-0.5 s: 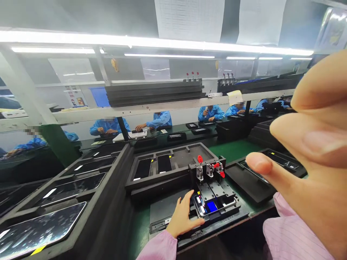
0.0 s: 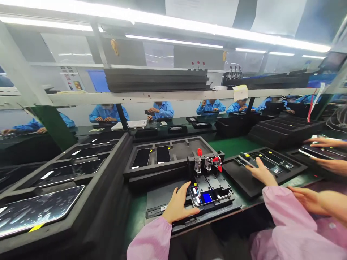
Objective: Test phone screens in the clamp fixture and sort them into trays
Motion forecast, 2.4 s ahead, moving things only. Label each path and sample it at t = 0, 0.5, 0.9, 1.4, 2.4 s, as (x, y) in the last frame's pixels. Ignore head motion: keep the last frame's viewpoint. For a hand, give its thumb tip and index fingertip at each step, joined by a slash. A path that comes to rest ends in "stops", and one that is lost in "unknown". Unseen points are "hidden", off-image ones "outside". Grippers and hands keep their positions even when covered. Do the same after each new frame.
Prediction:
phone with yellow tab: (210, 196) (210, 196) (210, 196) (207, 197) (157, 207)
black sliding fixture carriage: (211, 202) (211, 202) (211, 202) (208, 203) (157, 213)
red-handled toggle clamp: (220, 169) (220, 169) (219, 167) (226, 157) (226, 157)
left hand: (198, 211)/(191, 182) (199, 217)/(191, 182) (199, 216)/(191, 183) (194, 216)/(189, 184) (131, 215)/(129, 205)

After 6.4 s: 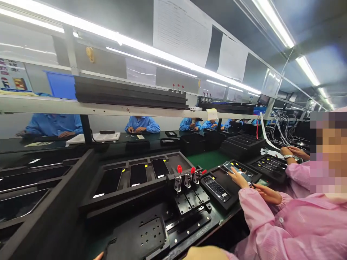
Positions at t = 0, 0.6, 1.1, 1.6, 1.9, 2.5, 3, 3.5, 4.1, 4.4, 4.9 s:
phone with yellow tab: (217, 189) hidden hidden (156, 202) (136, 233) (139, 244) (138, 246) (141, 244) (165, 230) (165, 230) (166, 227)
black sliding fixture carriage: (138, 244) (138, 244) (138, 244) (138, 244) (138, 244) (138, 244) (138, 244) (141, 254) (165, 239) (165, 239) (167, 235)
red-handled toggle clamp: (179, 170) (179, 170) (179, 170) (179, 170) (179, 170) (179, 170) (179, 170) (179, 170) (180, 172) (184, 173) (180, 193)

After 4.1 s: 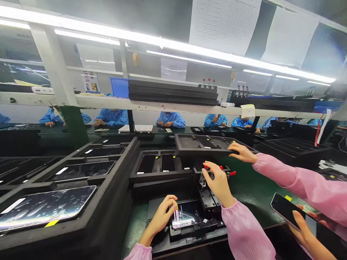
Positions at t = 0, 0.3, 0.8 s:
red-handled toggle clamp: (206, 167) (211, 169) (205, 187)
left hand: (177, 204)/(177, 211) (175, 201)/(176, 209) (178, 207)/(179, 197)
right hand: (205, 170)/(203, 165) (209, 172)/(208, 164) (206, 196)/(206, 185)

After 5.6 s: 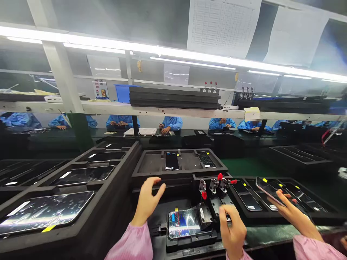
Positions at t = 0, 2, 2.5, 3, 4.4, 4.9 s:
phone with yellow tab: (188, 222) (188, 222) (188, 222) (188, 222) (199, 221) (209, 223)
black sliding fixture carriage: (189, 230) (189, 230) (189, 230) (189, 230) (201, 229) (211, 230)
red-handled toggle clamp: (220, 177) (220, 177) (220, 177) (220, 177) (219, 195) (222, 180)
left hand: (163, 187)/(161, 181) (168, 157)/(170, 154) (166, 154)/(166, 150) (169, 194)/(170, 189) (189, 248)/(186, 207) (202, 247)/(194, 207)

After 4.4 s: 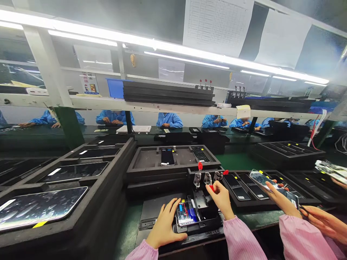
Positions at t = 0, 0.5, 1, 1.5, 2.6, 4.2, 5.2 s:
phone with yellow tab: (194, 212) (203, 214) (205, 213) (205, 213) (205, 213) (199, 214) (154, 221)
black sliding fixture carriage: (196, 219) (205, 220) (206, 219) (206, 219) (206, 219) (200, 221) (153, 228)
red-handled toggle clamp: (212, 188) (215, 174) stops
red-handled toggle clamp: (226, 173) (226, 171) (219, 184) (220, 166) stops
left hand: (184, 238)/(181, 200) (196, 236)/(189, 200) (197, 233)/(193, 204) (196, 234)/(189, 198) (194, 233)/(189, 198) (183, 236)/(182, 200) (127, 233)/(122, 218)
right hand: (209, 186)/(215, 193) (222, 167)/(220, 169) (220, 196)/(221, 184) (225, 210)/(228, 202) (221, 153)/(221, 148) (236, 193)/(237, 184) (175, 214)/(167, 196)

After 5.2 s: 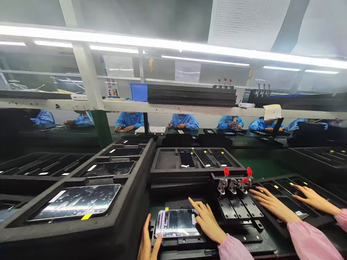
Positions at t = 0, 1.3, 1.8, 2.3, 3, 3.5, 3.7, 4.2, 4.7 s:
phone with yellow tab: (177, 223) (169, 151) (168, 159) stops
phone with yellow tab: (187, 159) hidden hidden (186, 154) (178, 222) (184, 223) (194, 221) (210, 224) (208, 222)
black sliding fixture carriage: (178, 230) (182, 225) (182, 225) (182, 225) (182, 225) (182, 225) (195, 229) (212, 233) (210, 230)
red-handled toggle clamp: (226, 173) (226, 173) (226, 173) (226, 173) (226, 173) (226, 173) (226, 173) (227, 171) (231, 179)
right hand: (199, 219)/(190, 199) (163, 144)/(176, 136) (169, 148)/(179, 141) (179, 150)/(191, 144) (191, 240)/(178, 198) (193, 222)/(192, 188) (225, 189)/(225, 181) (230, 179)/(230, 167) (235, 184)/(235, 171)

